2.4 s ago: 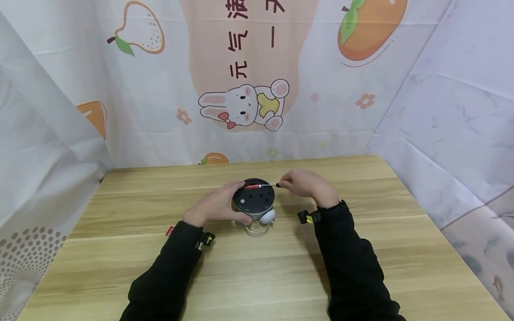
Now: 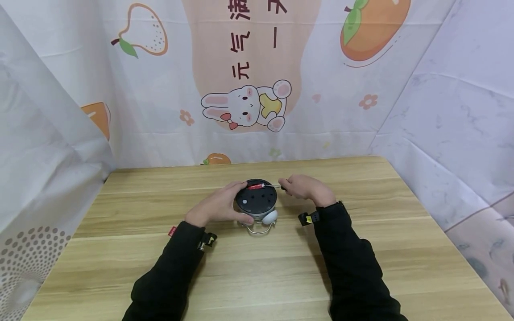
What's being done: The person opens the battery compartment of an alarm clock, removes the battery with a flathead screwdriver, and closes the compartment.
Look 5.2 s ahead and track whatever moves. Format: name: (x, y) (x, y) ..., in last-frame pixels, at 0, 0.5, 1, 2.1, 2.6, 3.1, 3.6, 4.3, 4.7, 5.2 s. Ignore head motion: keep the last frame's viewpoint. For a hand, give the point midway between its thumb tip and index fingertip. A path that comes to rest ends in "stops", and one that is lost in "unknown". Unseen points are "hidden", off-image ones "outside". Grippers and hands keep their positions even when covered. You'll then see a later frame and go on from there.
yellow-handled screwdriver: (282, 186) (281, 186) (288, 183) (302, 179) (306, 180) stops
right hand: (291, 189) (290, 189) (290, 182) (304, 180) (308, 183) (311, 182) (313, 183) (311, 180) (295, 174) (276, 189)

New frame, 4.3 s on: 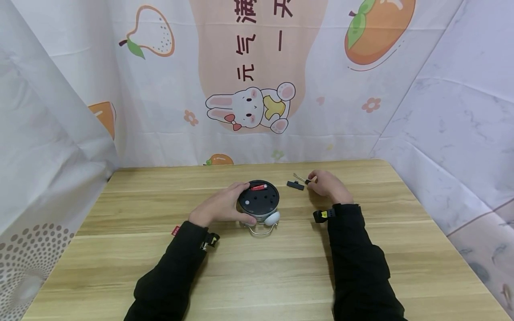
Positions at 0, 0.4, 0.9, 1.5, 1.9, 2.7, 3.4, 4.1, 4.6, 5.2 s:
red battery: (259, 187) (259, 187) (259, 187) (259, 187) (259, 187) (261, 187) (263, 188) (213, 189) (200, 193) (200, 193)
right hand: (313, 182) (297, 175) (279, 190) (274, 194) (275, 195) (276, 200) stops

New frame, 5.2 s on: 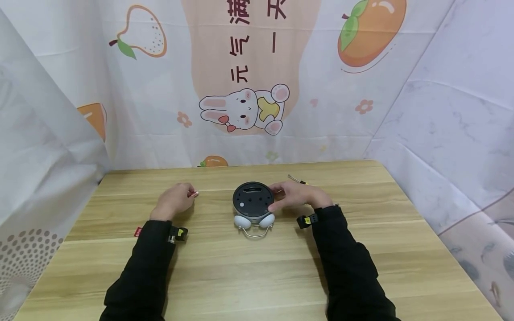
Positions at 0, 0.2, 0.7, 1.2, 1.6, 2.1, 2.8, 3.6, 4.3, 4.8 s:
black battery cover: hidden hidden hidden hidden hidden hidden (289, 185) (289, 189) (286, 190) (270, 183)
left hand: (198, 197) (198, 198) (196, 200) (197, 200) (198, 200) (198, 199) (248, 193) (254, 205) stops
right hand: (270, 202) (270, 202) (270, 202) (271, 202) (271, 202) (271, 201) (289, 185) (292, 192) (290, 193) (274, 184)

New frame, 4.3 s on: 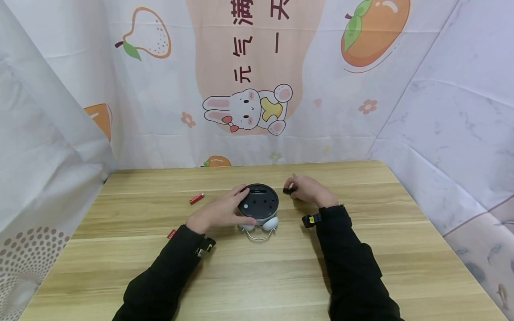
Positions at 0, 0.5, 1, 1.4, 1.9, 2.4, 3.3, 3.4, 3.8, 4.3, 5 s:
black battery cover: (289, 190) (273, 183) (258, 187) stops
right hand: (293, 193) (276, 184) (264, 188) (263, 190) (262, 190) (261, 190) (261, 189) stops

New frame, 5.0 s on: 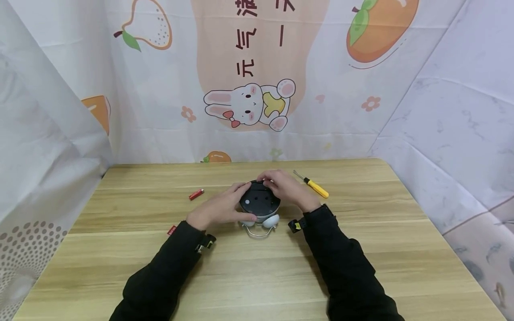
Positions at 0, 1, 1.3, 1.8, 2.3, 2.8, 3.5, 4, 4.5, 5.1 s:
right hand: (265, 183) (264, 190) (262, 190) (263, 189) (266, 184) (270, 188) (269, 195) (271, 200) (271, 200) (271, 195)

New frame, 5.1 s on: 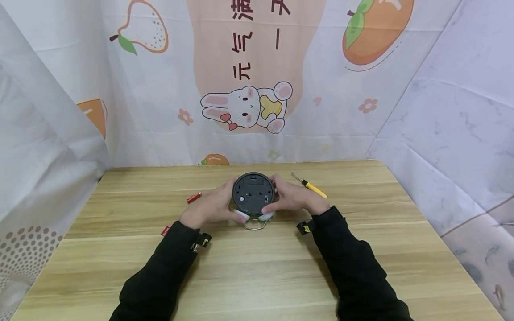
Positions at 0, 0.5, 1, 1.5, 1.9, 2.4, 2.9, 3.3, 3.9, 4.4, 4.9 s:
white twin-bell alarm clock: (254, 196) (254, 195) (254, 192) (252, 185) (254, 184) (255, 184) (257, 185) (258, 186) (256, 186) (256, 190) (258, 196)
left hand: (249, 201) (250, 196) (248, 193) (246, 188) (246, 187) (252, 187) (250, 176) (252, 177) (253, 180) (256, 187) (257, 198)
right hand: (268, 197) (268, 197) (267, 193) (268, 182) (269, 179) (266, 186) (266, 186) (265, 189) (266, 174) (266, 178) (264, 185)

